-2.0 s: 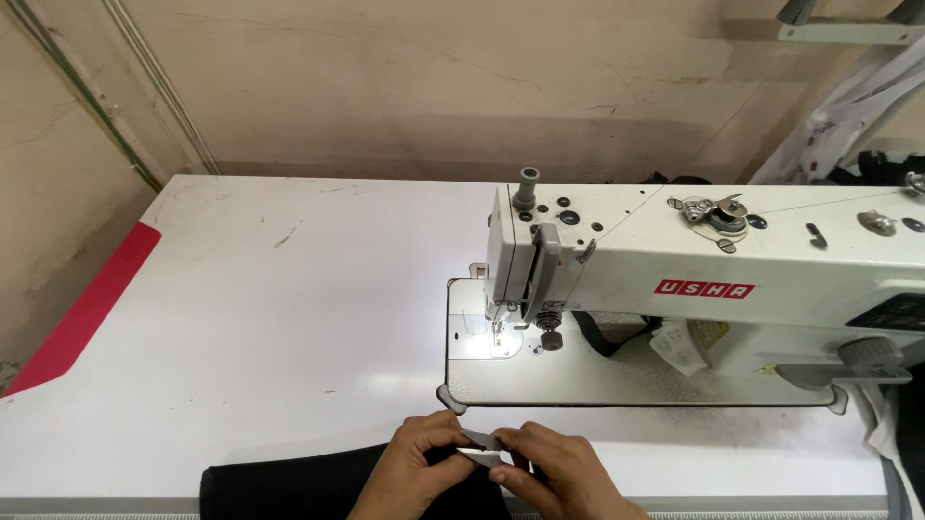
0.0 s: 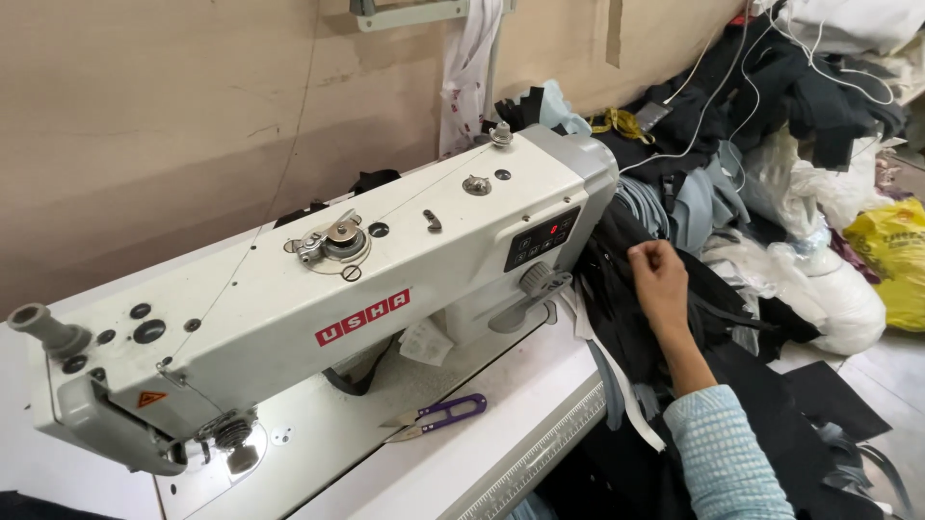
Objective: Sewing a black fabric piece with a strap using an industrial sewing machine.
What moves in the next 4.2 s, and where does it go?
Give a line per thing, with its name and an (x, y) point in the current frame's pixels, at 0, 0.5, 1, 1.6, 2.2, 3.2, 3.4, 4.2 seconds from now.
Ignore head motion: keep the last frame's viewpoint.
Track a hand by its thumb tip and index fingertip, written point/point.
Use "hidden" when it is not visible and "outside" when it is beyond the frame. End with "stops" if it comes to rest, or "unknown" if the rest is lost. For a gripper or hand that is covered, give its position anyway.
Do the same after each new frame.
black zipper strip: hidden hidden hidden outside outside outside (151, 515) (161, 497)

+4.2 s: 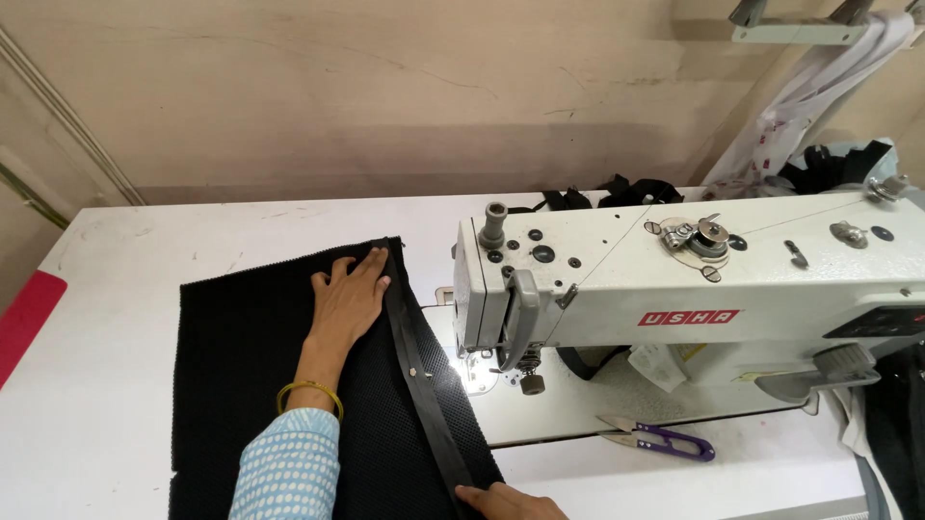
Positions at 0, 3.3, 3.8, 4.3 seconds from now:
black mesh fabric panel: (332, 397) (329, 409) (330, 458) (344, 479)
black zipper strip: (418, 374) (444, 392) (454, 481) (482, 487)
left hand: (388, 279)/(384, 250) (408, 289)/(398, 260) (452, 443)/(445, 389) (477, 465)/(473, 408)

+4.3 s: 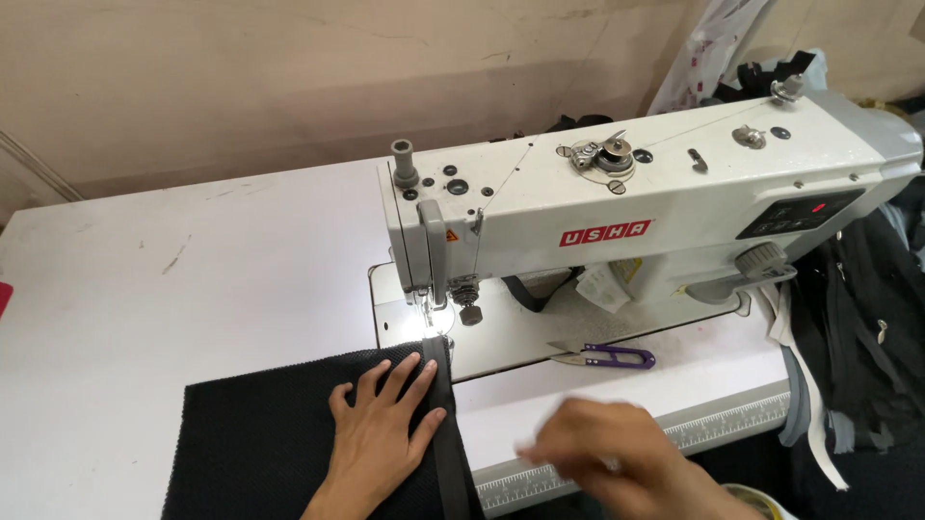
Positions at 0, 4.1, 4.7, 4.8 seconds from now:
left hand: (439, 414)/(431, 363) (415, 507)/(421, 481) (432, 499)/(434, 481) (423, 487)/(420, 465)
right hand: (571, 486)/(543, 463) outside outside outside

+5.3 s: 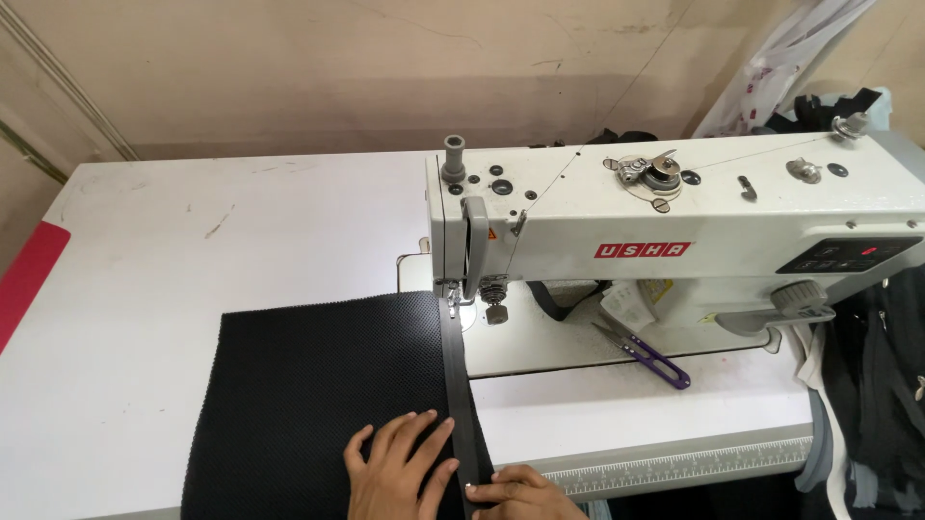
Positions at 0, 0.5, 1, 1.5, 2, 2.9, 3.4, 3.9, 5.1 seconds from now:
black mesh fabric panel: (335, 412) (331, 418) (330, 406) (331, 375) (331, 358) (332, 361) (327, 344) (331, 348) (336, 343)
black zipper strip: (462, 433) (462, 433) (463, 422) (468, 381) (472, 367) (465, 356) (464, 340) (462, 366) (503, 406)
black webbing strap with buckle: (555, 311) (555, 311) (555, 311) (555, 311) (555, 311) (555, 311) (555, 311) (548, 298) (503, 416)
left hand: (440, 462)/(436, 419) (457, 486)/(453, 439) (453, 466)/(448, 420) (445, 396)/(447, 356) (440, 368)/(446, 331) (464, 464)/(451, 412) (451, 428)/(445, 379) (457, 482)/(464, 476) unknown
right hand: outside outside/(484, 514) (489, 514)/(484, 502) (486, 461)/(469, 451) (482, 466)/(471, 453) (479, 494)/(479, 492) (474, 462)/(473, 450) (569, 318)/(565, 296) (554, 382)/(569, 371)

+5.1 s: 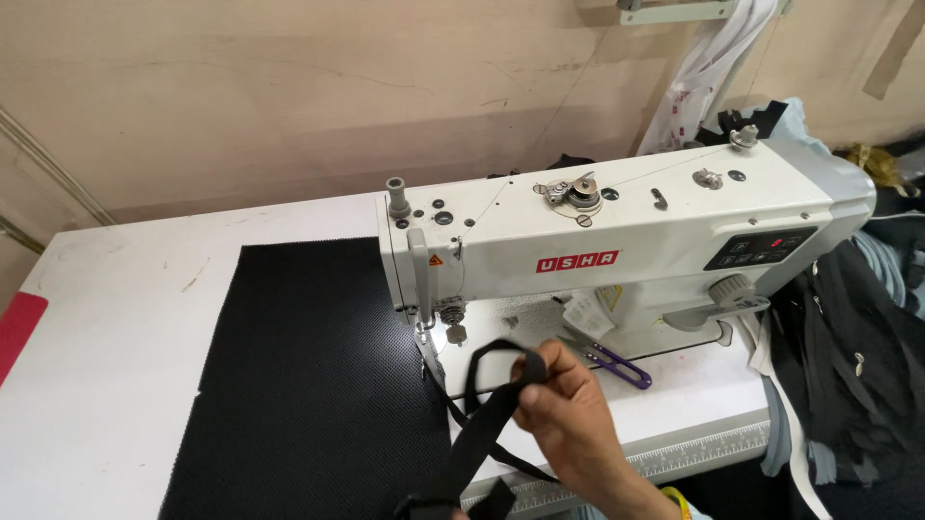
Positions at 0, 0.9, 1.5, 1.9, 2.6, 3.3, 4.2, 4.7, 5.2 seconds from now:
black zipper strip: (474, 430) (474, 430) (480, 376) (504, 409) (487, 398) (486, 386) (472, 350) (462, 367) (454, 418)
black webbing strap with buckle: (474, 441) outside hidden hidden (245, 412) (233, 418) (229, 420) (236, 417) (228, 418)
right hand: (521, 405)/(536, 393) outside (466, 449)/(455, 413) (503, 458)/(502, 433) (530, 418)/(509, 416) (455, 427)/(471, 391) (462, 375)/(466, 355) (460, 382)/(460, 365) (487, 436)/(478, 426)

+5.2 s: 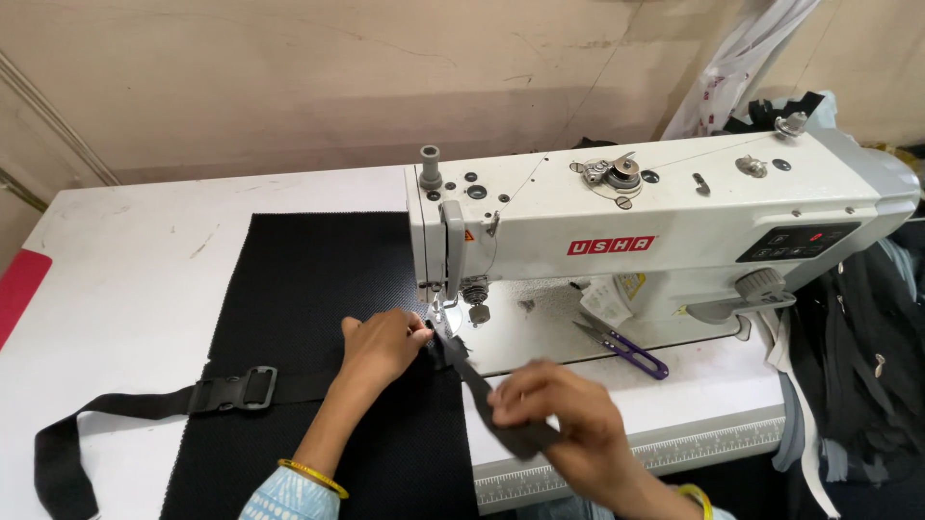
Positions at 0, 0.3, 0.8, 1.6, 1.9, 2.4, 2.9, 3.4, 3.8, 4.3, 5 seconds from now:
black zipper strip: (487, 403) (446, 432) (451, 425) (459, 419) (508, 425) (536, 383) (530, 386) (527, 383) (525, 402) (564, 342) (559, 346)
black webbing strap with buckle: (238, 391) (237, 388) (244, 377) (246, 374) (241, 377) (236, 383) stops
left hand: (423, 329)/(418, 342) (419, 379)/(418, 348) (415, 368)/(423, 339) (419, 357)/(421, 336) (422, 359)/(418, 341) (443, 338)/(431, 325) (432, 331)/(424, 328) (429, 332)/(419, 332) (431, 331)/(421, 327) (428, 333)/(424, 323) (432, 331)/(418, 329)
right hand: (513, 420)/(507, 410) outside (487, 510)/(488, 507) (489, 517)/(491, 519) (552, 469)/(555, 465) (590, 406)/(587, 392) (580, 410)/(577, 403) (570, 409)/(569, 402) (557, 427)/(562, 417) (642, 361)/(648, 348) (641, 365)/(645, 360)

